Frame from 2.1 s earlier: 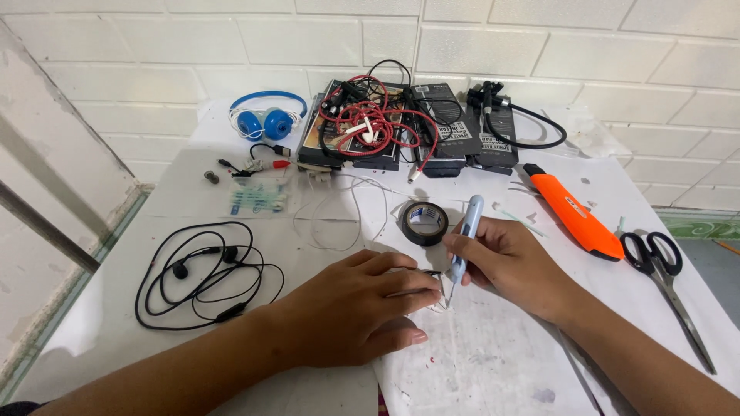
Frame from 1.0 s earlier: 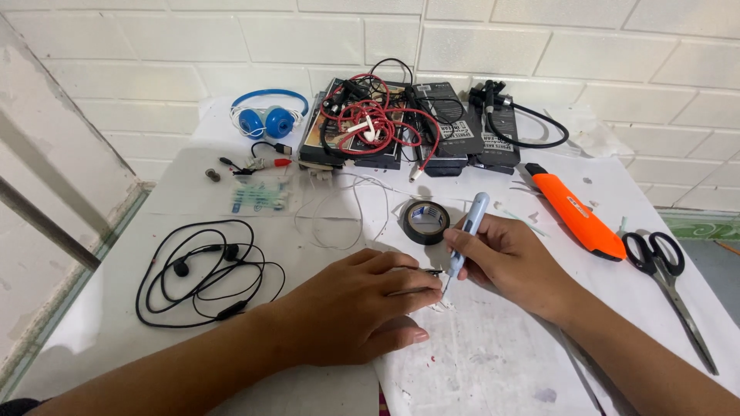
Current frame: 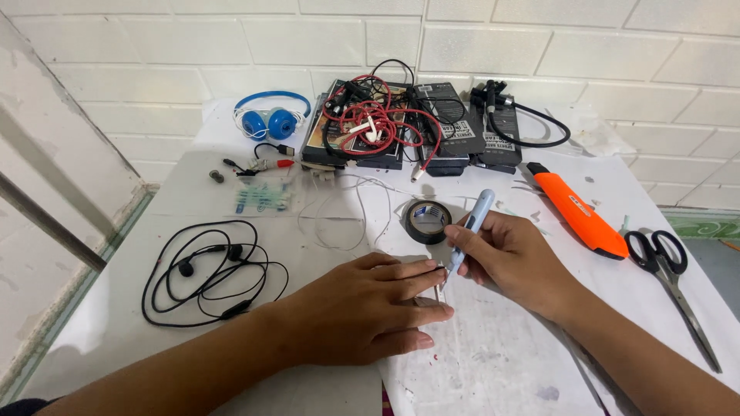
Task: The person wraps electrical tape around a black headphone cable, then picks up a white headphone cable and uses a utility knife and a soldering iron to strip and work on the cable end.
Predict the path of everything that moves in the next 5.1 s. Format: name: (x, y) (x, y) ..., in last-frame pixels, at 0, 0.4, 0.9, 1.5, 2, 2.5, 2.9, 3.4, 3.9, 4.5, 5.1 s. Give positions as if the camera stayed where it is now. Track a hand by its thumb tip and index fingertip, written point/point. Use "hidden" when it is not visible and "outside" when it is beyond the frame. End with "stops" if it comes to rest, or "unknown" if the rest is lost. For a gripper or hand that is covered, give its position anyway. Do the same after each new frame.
left hand: (427, 343)/(447, 314) (426, 343)/(448, 314) (428, 346)/(447, 315) (427, 345)/(447, 316) (425, 347)/(441, 298) (426, 345)/(444, 292) stops
right hand: (449, 231)/(453, 251) (449, 232)/(452, 252) (449, 233)/(454, 253) (449, 232)/(457, 254) (449, 231)/(454, 251) (453, 232)/(458, 253) (449, 237)/(454, 259) (447, 239)/(456, 269) stops

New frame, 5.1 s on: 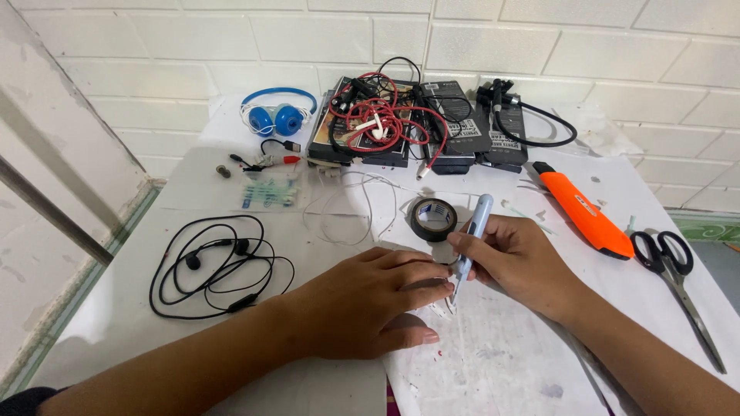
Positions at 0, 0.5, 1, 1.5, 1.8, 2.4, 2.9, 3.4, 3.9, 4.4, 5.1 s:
left hand: (430, 338)/(450, 288) (431, 338)/(450, 289) (430, 336)/(450, 290) (430, 334)/(449, 290) (430, 335)/(450, 291) (430, 336)/(450, 289) (430, 336)/(450, 289) (430, 336)/(450, 290) (429, 337)/(450, 290) (431, 338)/(449, 299) (432, 339)/(451, 307)

